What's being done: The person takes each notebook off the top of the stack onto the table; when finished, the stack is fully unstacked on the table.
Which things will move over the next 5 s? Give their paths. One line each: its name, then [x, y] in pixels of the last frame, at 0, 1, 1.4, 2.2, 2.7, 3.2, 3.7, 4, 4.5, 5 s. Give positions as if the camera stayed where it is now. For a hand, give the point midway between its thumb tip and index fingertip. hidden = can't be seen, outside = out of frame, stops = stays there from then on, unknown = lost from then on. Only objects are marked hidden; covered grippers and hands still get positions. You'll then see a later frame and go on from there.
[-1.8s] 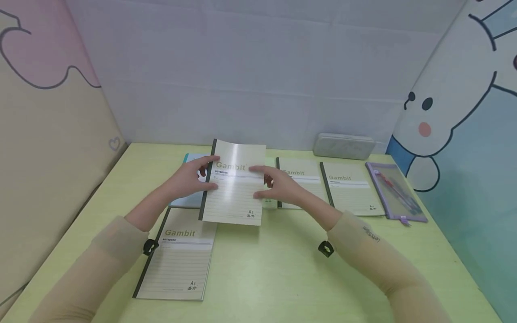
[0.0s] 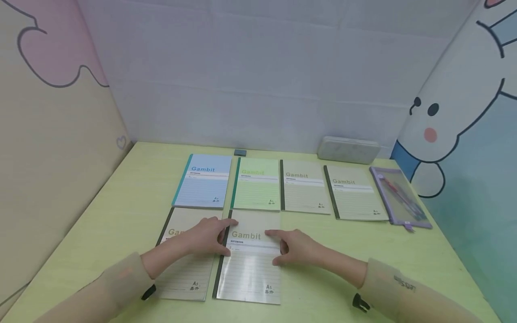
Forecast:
blue Gambit notebook: [204, 180] [204, 180] [204, 180] [203, 181] [203, 182] [202, 178] [205, 168] [208, 162] [224, 153] [247, 157]
left hand: [233, 239] [205, 179] [193, 172] [186, 179] [186, 180] [184, 177] [185, 163] [189, 151] [203, 140] [224, 142]
right hand: [268, 248] [250, 185] [235, 180] [218, 190] [217, 190] [216, 188] [221, 173] [226, 165] [242, 153] [265, 155]

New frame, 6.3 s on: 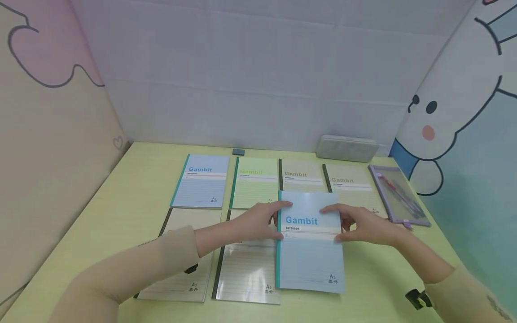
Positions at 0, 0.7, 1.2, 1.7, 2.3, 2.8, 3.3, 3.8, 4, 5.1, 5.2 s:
blue Gambit notebook: [309, 240] [317, 257] [318, 259] stops
left hand: [287, 221] [293, 238] [293, 237] [273, 206] [224, 174] [198, 168] [189, 174] [187, 180] [187, 180] [185, 170] [186, 168]
right hand: [325, 226] [329, 242] [329, 237] [312, 207] [279, 177] [253, 170] [231, 180] [222, 191] [218, 194] [219, 191] [219, 189]

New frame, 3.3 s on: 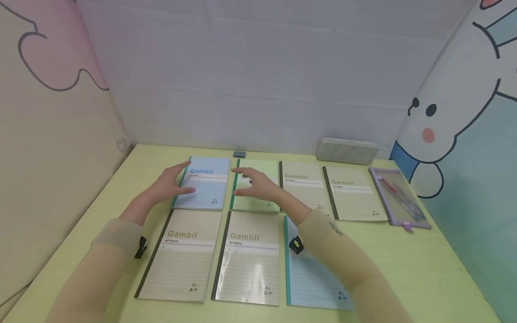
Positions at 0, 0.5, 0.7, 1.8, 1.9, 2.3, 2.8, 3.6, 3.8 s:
blue Gambit notebook: [202, 183] [202, 183] [202, 182] [203, 175] [204, 173] [209, 165] [224, 153] [259, 153] [273, 154]
left hand: [190, 175] [189, 181] [189, 181] [187, 171] [187, 168] [192, 160] [204, 148] [236, 146] [247, 146]
right hand: [232, 181] [223, 192] [219, 195] [220, 192] [220, 190] [226, 175] [241, 156] [278, 152] [291, 152]

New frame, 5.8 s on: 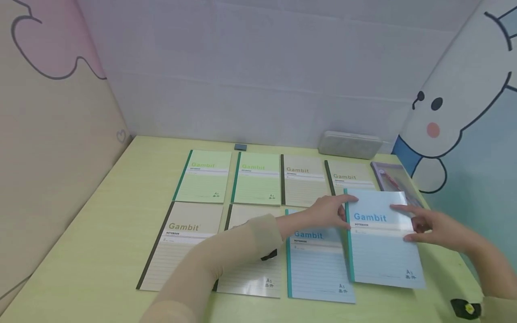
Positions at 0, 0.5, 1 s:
blue Gambit notebook: [382, 237] [382, 254] [384, 259]
left hand: [354, 214] [356, 232] [355, 239]
right hand: [396, 221] [391, 238] [392, 244]

